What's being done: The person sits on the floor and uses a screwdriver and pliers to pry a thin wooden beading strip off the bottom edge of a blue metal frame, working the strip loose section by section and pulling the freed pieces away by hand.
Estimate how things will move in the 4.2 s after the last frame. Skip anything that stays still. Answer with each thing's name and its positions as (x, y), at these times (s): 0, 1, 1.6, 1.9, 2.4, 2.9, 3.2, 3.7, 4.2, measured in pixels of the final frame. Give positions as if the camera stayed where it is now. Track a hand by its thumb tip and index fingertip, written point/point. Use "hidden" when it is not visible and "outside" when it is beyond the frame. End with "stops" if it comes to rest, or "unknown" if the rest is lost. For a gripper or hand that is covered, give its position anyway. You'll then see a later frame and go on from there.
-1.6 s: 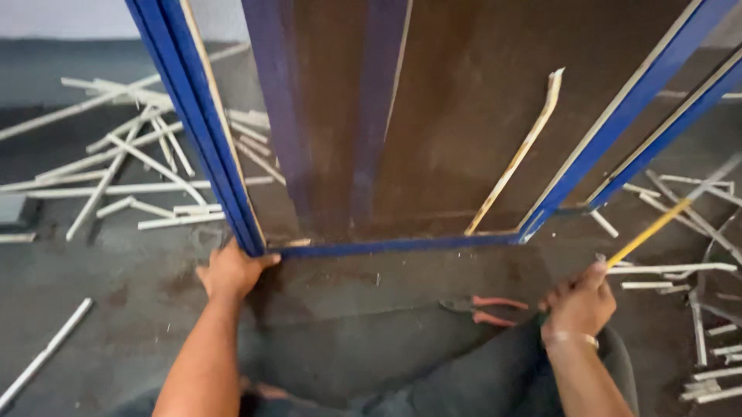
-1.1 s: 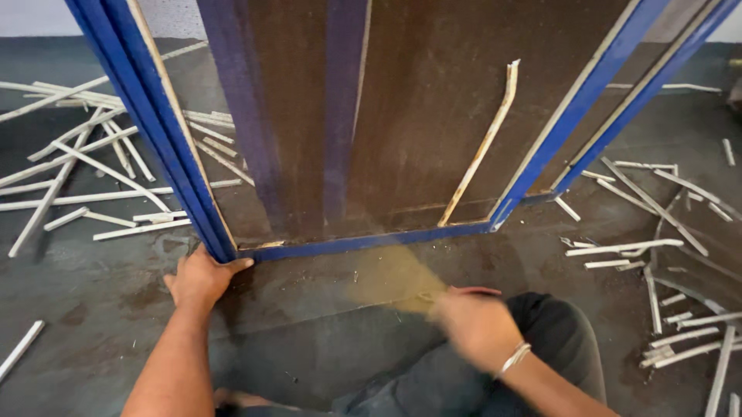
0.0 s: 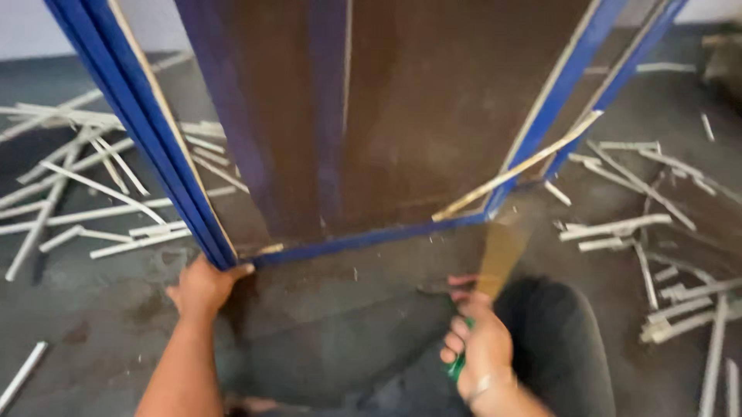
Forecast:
green-handled screwdriver with yellow shaft: (492, 278) (345, 401) (533, 286) (664, 207) (428, 258) (387, 317) (392, 285) (338, 277) (362, 273)
long wooden beading strip: (522, 166) (499, 147) (365, 203) (365, 203) (365, 203) (353, 228) stops
left hand: (254, 267)/(223, 248) (253, 266)/(222, 249) (257, 264)/(224, 250) (257, 265)/(224, 247) (256, 264)/(224, 246) (256, 267)/(225, 250) (256, 262)/(208, 254) (301, 233)/(308, 229) (335, 249)/(336, 242)
right hand: (462, 294)/(450, 293) (434, 335)/(446, 350) (407, 408)/outside (597, 261)/(583, 283) (443, 324)/(442, 346) (405, 356)/(414, 385) (404, 335)/(415, 366) (389, 343)/(379, 299) (395, 302)/(394, 294)

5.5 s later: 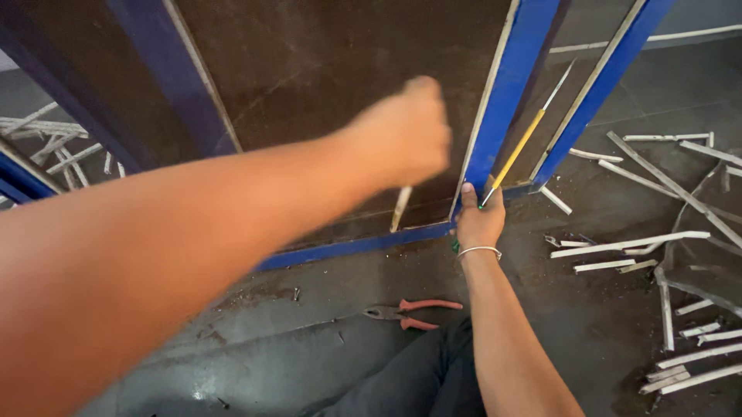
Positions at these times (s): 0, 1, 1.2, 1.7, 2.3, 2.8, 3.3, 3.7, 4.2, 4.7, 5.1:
green-handled screwdriver with yellow shaft: (512, 158) (511, 162) (512, 160) (537, 159) (342, 258) (332, 245) (335, 238) (341, 239) (307, 243) (321, 247) (296, 228)
long wooden beading strip: (408, 185) (328, 261) (350, 203) hidden hidden hidden hidden hidden hidden hidden hidden
left hand: (418, 149)/(413, 145) (276, 293)/(279, 287) (303, 267)/(312, 255) (352, 325)/(349, 289) (204, 284)/(197, 267) (203, 289)/(194, 274) (203, 288)/(190, 274) (207, 287)/(198, 270) (210, 286)/(201, 272) (213, 287)/(204, 274) (210, 284)/(203, 268)
right hand: (467, 183)/(485, 172) (468, 183)/(473, 175) (467, 183)/(474, 173) (495, 184)/(481, 182) (383, 274)/(365, 250) (367, 248)/(358, 235) (380, 245)/(375, 236) (399, 250)/(355, 231) (374, 246)/(343, 233) (371, 246)/(337, 236) (335, 233)/(325, 223)

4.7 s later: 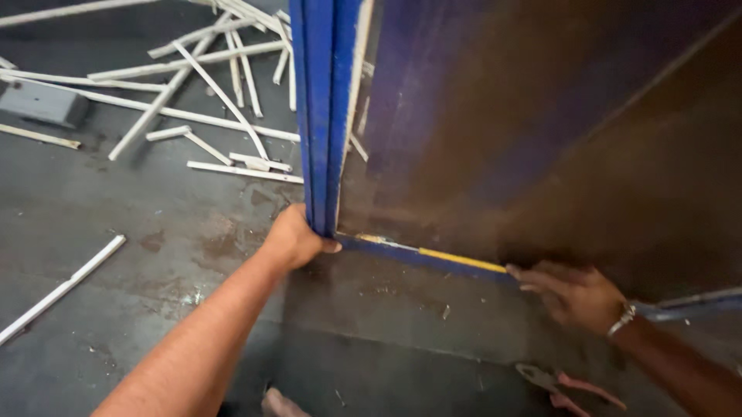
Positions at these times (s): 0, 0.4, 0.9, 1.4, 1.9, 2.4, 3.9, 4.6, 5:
green-handled screwdriver with yellow shaft: (478, 264) (491, 247) (488, 257) (498, 270) (486, 304) (490, 306) (422, 177) (420, 162) (408, 146)
red-handled pliers: (563, 389) (563, 389) (563, 389) (563, 389) (563, 389) (563, 389) (563, 389) (571, 398) (547, 338)
left hand: (336, 250)/(328, 230) (336, 247)/(331, 225) (348, 244)/(342, 218) (351, 242)/(343, 211) (354, 240)/(330, 203) (345, 246)/(320, 206) (434, 192)/(446, 188) (431, 175)/(443, 172) (421, 157)/(438, 152)
right hand: (542, 291)/(509, 263) (555, 282)/(527, 255) (567, 296)/(543, 262) (573, 317)/(557, 278) (562, 365)/(546, 328) (581, 372)/(566, 321) outside (545, 395)/(568, 355) (560, 361)/(573, 332)

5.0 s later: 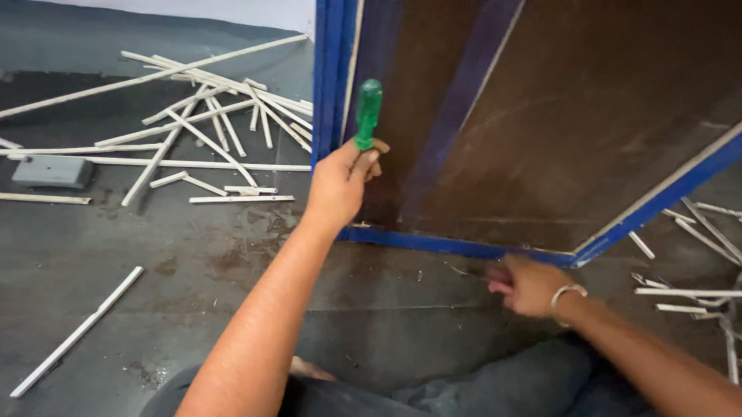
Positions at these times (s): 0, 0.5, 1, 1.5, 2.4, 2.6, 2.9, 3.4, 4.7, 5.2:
green-handled screwdriver with yellow shaft: (364, 145) (374, 136) (376, 135) (379, 140) (372, 150) (364, 156) (361, 205) (369, 295) (447, 304) (447, 304)
red-handled pliers: (493, 278) (445, 55) (460, 37) (456, 26) (464, 292) stops
left hand: (374, 153)/(384, 148) (387, 142)/(400, 141) (390, 140)/(403, 140) (390, 145)/(401, 152) (351, 230)/(329, 204) (348, 236)/(332, 220) (342, 243)/(325, 226) (339, 245)/(321, 230) (344, 244)/(330, 229) (342, 244)/(328, 230)
right hand: (505, 291)/(509, 268) (477, 88)/(476, 65) (474, 68)/(487, 72) (453, 81)/(463, 61) (420, 120)/(432, 89) (359, 97)/(359, 98) (362, 184)/(360, 177) (401, 380)/(382, 359) (321, 226)/(343, 224) (358, 207)/(365, 209)

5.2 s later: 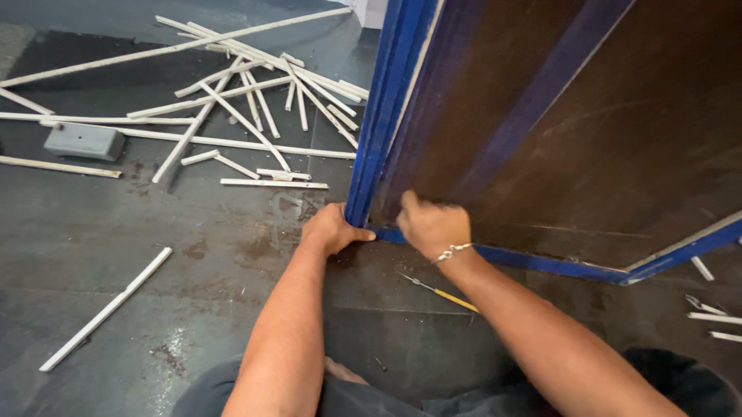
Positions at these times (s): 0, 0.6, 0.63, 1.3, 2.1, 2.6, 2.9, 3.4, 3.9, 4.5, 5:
green-handled screwdriver with yellow shaft: (470, 306) (470, 306) (470, 306) (470, 306) (470, 306) (537, 326) (537, 326) (722, 294) (712, 232) (664, 207) (576, 191)
red-handled pliers: (510, 305) (510, 305) (510, 305) (510, 305) (510, 305) (519, 305) (554, 284) (542, 277) (523, 284) (569, 282) outside
short splintered wooden beading piece: hidden (405, 227) (404, 227) (458, 265) stops
blue metal frame with clear pane: (551, 133) (551, 133) (551, 133) (596, 152) (347, 116) stops
left hand: (377, 239)/(362, 222) (374, 239)/(357, 220) (374, 239)/(357, 219) (378, 237)/(355, 224) (344, 243)/(299, 232) (472, 322)/(471, 299) (452, 301)/(452, 292) (454, 214)/(449, 215) (482, 169)/(466, 199) (548, 181)/(523, 192) (553, 165)/(536, 174)
right hand: (400, 202)/(407, 205) (416, 232)/(422, 232) (416, 235)/(426, 236) (656, 254)/outside (494, 308)/(505, 269) (494, 315)/(498, 300) (505, 294)/(507, 285) (513, 291)/(506, 277) (499, 302)/(497, 288) (567, 303)/(547, 265) (683, 142)/(710, 107)

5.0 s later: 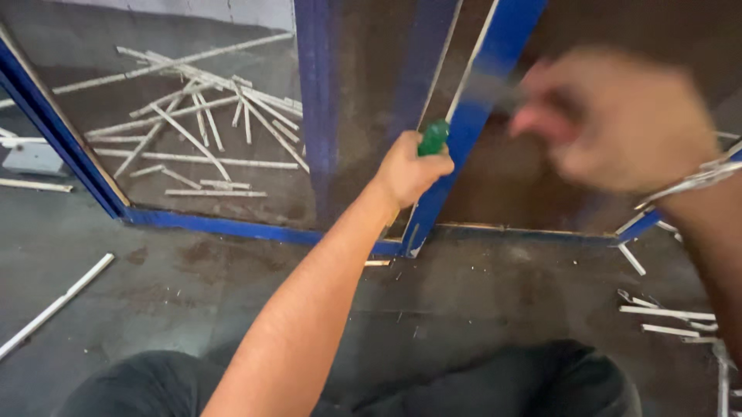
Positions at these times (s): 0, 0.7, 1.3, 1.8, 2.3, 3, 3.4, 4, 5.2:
green-handled screwdriver with yellow shaft: (412, 180) (410, 180) (408, 188) (410, 181) (407, 211) (409, 336) (481, 262) (464, 281) (425, 231)
red-handled pliers: (531, 104) (522, 73) (485, 168) (484, 317) stops
left hand: (451, 164)/(437, 174) (450, 157)/(440, 168) (448, 164)/(442, 169) (355, 232)/(351, 222) (340, 246)/(324, 219) (343, 247)/(327, 218) (342, 246)/(327, 214) (339, 248)/(324, 221) (340, 244)/(326, 221)
right hand: (533, 136)/(544, 103) (524, 110)/(516, 87) (503, 211)/(502, 177) (449, 183)/(476, 134) (417, 200)/(416, 190) (407, 406)/(417, 370) (513, 298)/(495, 255) (504, 303)/(508, 283) (467, 241)/(480, 234)

